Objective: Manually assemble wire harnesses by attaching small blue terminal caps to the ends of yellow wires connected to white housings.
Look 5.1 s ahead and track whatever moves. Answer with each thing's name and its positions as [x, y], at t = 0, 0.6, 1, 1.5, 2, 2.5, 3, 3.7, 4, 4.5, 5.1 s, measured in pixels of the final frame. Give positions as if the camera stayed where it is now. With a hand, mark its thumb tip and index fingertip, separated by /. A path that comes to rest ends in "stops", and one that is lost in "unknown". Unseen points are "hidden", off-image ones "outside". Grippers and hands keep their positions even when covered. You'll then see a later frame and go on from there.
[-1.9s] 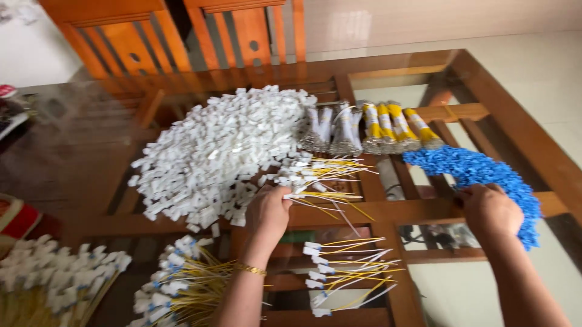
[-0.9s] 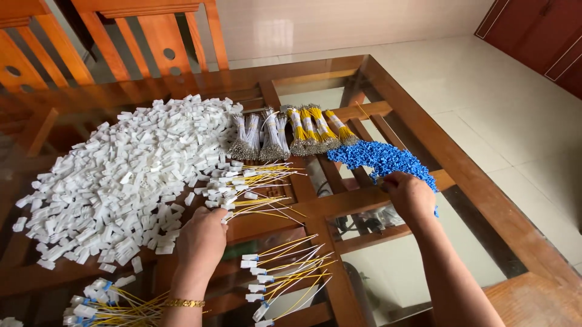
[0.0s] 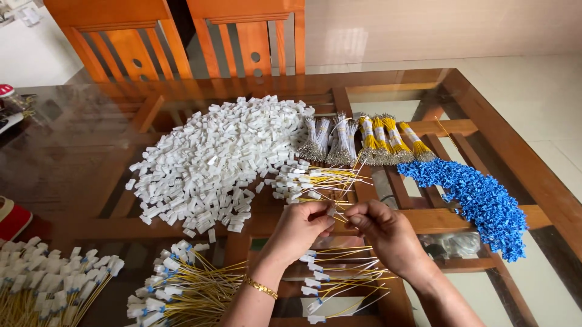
white connector with yellow and white wires: [346, 193] [361, 189] [356, 198] [346, 250] [336, 248] [336, 248] hidden hidden hidden hidden hidden
white connector with yellow and white wires: hidden hidden hidden [320, 209] [321, 210] [346, 187] [360, 186] [356, 180] [351, 188] [348, 236] [333, 248]
small blue terminal cap: hidden [344, 213] [347, 208] [321, 250] hidden hidden hidden hidden hidden hidden hidden
small blue terminal cap: hidden hidden hidden hidden hidden hidden hidden [345, 206] [343, 205] [329, 243] hidden
left hand: [332, 221]/[338, 212] [344, 223]/[348, 214] [342, 220]/[347, 208] [328, 264]/[329, 251] [290, 211]/[288, 212] [328, 216]/[337, 203] [341, 220]/[342, 204] [347, 218]/[351, 205] [342, 217]/[345, 203] [322, 244]/[316, 252] [287, 213]/[294, 191]
right hand: [354, 222]/[346, 217] [351, 218]/[348, 210] [348, 225]/[344, 206] [412, 229]/[407, 211] [464, 218]/[464, 210] [454, 208]/[457, 211] [354, 212]/[350, 204] [351, 212]/[353, 211] [349, 219]/[348, 208] [410, 210]/[406, 201] [418, 195]/[419, 188]

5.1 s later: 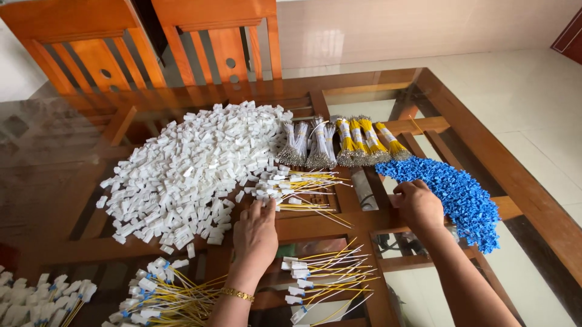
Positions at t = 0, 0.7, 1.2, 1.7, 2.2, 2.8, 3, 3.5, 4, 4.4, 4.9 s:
white connector with yellow and white wires: [305, 207] [305, 211] [325, 194] [347, 187] [337, 194] [318, 256] [318, 256] [318, 256] hidden hidden hidden
white connector with yellow and white wires: hidden hidden hidden hidden hidden hidden hidden [297, 202] [334, 188] [340, 194] [335, 194]
small blue terminal cap: hidden hidden hidden [325, 206] [320, 208] [296, 258] hidden hidden hidden hidden hidden
left hand: [267, 225]/[272, 202] [279, 215]/[275, 214] [294, 210]/[297, 197] [323, 219]/[326, 203] [316, 220]/[323, 206] [287, 254]/[277, 259] [277, 225]/[274, 207] [285, 218]/[288, 215] [318, 228]/[323, 216] [320, 231]/[326, 215] [313, 225]/[318, 211]
right hand: [398, 197]/[398, 190] [382, 203]/[389, 204] [325, 217]/[320, 209] [331, 213]/[326, 203] [322, 224]/[316, 207] [430, 205]/[433, 206] [416, 199]/[429, 203] [383, 206]/[379, 207] [325, 217]/[321, 210] [329, 219]/[325, 210] [320, 225]/[314, 209]

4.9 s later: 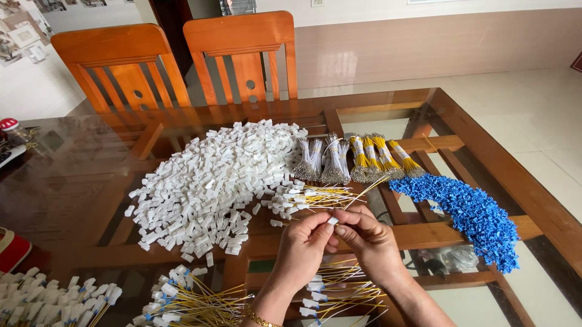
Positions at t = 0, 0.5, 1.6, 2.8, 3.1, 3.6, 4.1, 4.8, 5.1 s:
white connector with yellow and white wires: [353, 202] [348, 227] hidden hidden hidden hidden hidden hidden hidden
white connector with yellow and white wires: hidden hidden [341, 230] [366, 202] [364, 206] [351, 219] [338, 264] hidden hidden
white connector with yellow and white wires: hidden hidden hidden hidden hidden hidden [319, 228] [321, 223] [333, 200]
small blue terminal cap: [336, 219] [330, 230] hidden hidden hidden hidden hidden hidden hidden
small blue terminal cap: hidden hidden hidden [353, 222] [348, 222] [332, 231] [316, 263] hidden hidden
left hand: [332, 230]/[336, 218] [324, 235]/[332, 226] [327, 226]/[321, 222] [351, 241]/[350, 223] [346, 238]/[347, 222] [330, 238]/[332, 229] [295, 236]/[294, 214] [300, 237]/[295, 218] [315, 221]/[317, 216]
right hand: [338, 231]/[332, 216] [358, 232]/[347, 224] [391, 216]/[393, 214] [355, 229]/[353, 221] [353, 235]/[347, 221] [362, 225]/[357, 218] [424, 203]/[437, 221] [385, 209]/[395, 201] [363, 219]/[361, 213]

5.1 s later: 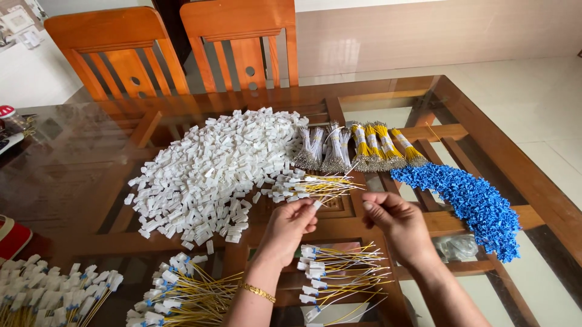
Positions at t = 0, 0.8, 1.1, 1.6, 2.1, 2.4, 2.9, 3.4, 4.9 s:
white connector with yellow and white wires: [335, 188] [357, 190] [355, 194] [340, 252] hidden hidden hidden hidden hidden
white connector with yellow and white wires: hidden [316, 205] [316, 205] [316, 205] [322, 204] [335, 206] [358, 191] [357, 190] [341, 248]
small blue terminal cap: hidden [345, 208] [333, 216] [322, 251] hidden hidden hidden hidden hidden
left hand: [316, 209]/[319, 204] [342, 219]/[345, 208] [331, 222]/[334, 218] [311, 230]/[314, 233] [305, 217]/[301, 213] [325, 215]/[324, 210] [335, 218]/[337, 210] [340, 219]/[341, 211] [301, 200]/[302, 195]
right hand: [365, 207]/[363, 202] [345, 222]/[339, 205] [347, 224]/[334, 215] [414, 188]/[419, 189] [383, 201]/[387, 201] [344, 216]/[342, 219] [348, 213]/[343, 205] [345, 214]/[340, 206] [415, 194]/[425, 197]

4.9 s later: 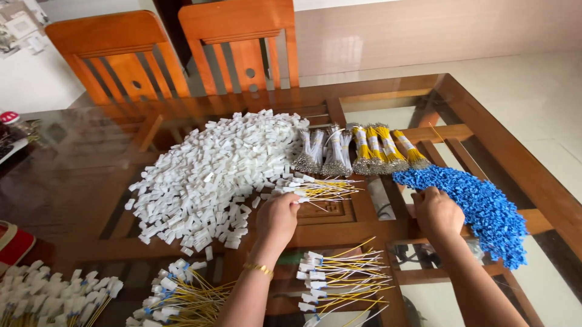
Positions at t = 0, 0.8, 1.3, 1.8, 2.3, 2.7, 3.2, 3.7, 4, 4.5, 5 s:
white connector with yellow and white wires: [318, 197] [321, 164] [355, 204] [364, 205] [362, 205] [366, 208] [358, 209] [344, 232] [335, 254] [332, 247] [332, 247]
white connector with yellow and white wires: hidden hidden hidden hidden hidden hidden hidden hidden hidden [308, 200] [320, 185]
small blue terminal cap: hidden hidden hidden [348, 221] [353, 219] [350, 221] [345, 221] [321, 239] [316, 257] [313, 245] [313, 245]
left hand: [297, 206]/[299, 200] [310, 185]/[311, 179] [336, 226]/[344, 231] [332, 226]/[340, 213] [335, 227]/[338, 216] [342, 232]/[342, 220] [343, 233]/[342, 220] [319, 240]/[322, 238] [310, 251]/[316, 253] [289, 212]/[289, 204] [295, 205]/[292, 199]
right hand: [415, 197]/[426, 201] [376, 220]/[368, 215] [350, 224]/[341, 221] [355, 226]/[346, 217] [363, 224]/[356, 216] [358, 225]/[353, 221] [347, 233]/[343, 219] [393, 197]/[396, 187] [410, 190]/[410, 189] [413, 202]/[410, 196] [401, 206]/[406, 202]

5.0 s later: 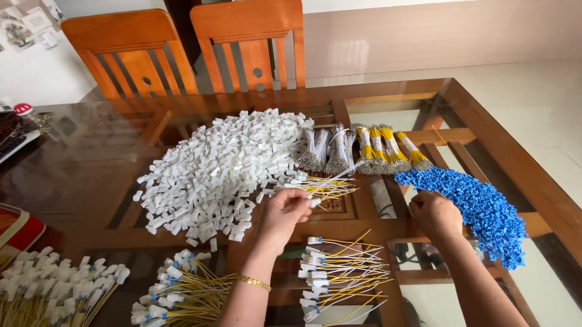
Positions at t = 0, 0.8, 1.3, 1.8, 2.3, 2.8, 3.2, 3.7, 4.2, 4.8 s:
white connector with yellow and white wires: [332, 182] [343, 175] [349, 184] [356, 188] [358, 195] [354, 221] [340, 242] [340, 242] hidden hidden
white connector with yellow and white wires: hidden hidden hidden hidden hidden hidden [330, 212] [330, 197] [364, 193] [359, 198]
small blue terminal cap: hidden hidden hidden hidden [343, 207] [334, 229] [321, 240] [321, 240] hidden hidden
left hand: [307, 199]/[304, 194] [322, 203]/[323, 193] [321, 203]/[324, 198] [336, 216]/[336, 209] [343, 221]/[344, 209] [330, 231]/[335, 230] [310, 224]/[307, 215] [319, 210]/[320, 201] [329, 210]/[337, 213] [342, 220]/[346, 206]
right hand: [410, 207]/[415, 203] [422, 206]/[419, 201] [389, 213]/[391, 207] [345, 214]/[340, 209] [346, 219]/[342, 208] [395, 209]/[392, 197] [419, 208]/[427, 209] [360, 211]/[354, 206] [350, 211]/[345, 205] [346, 215]/[341, 205]

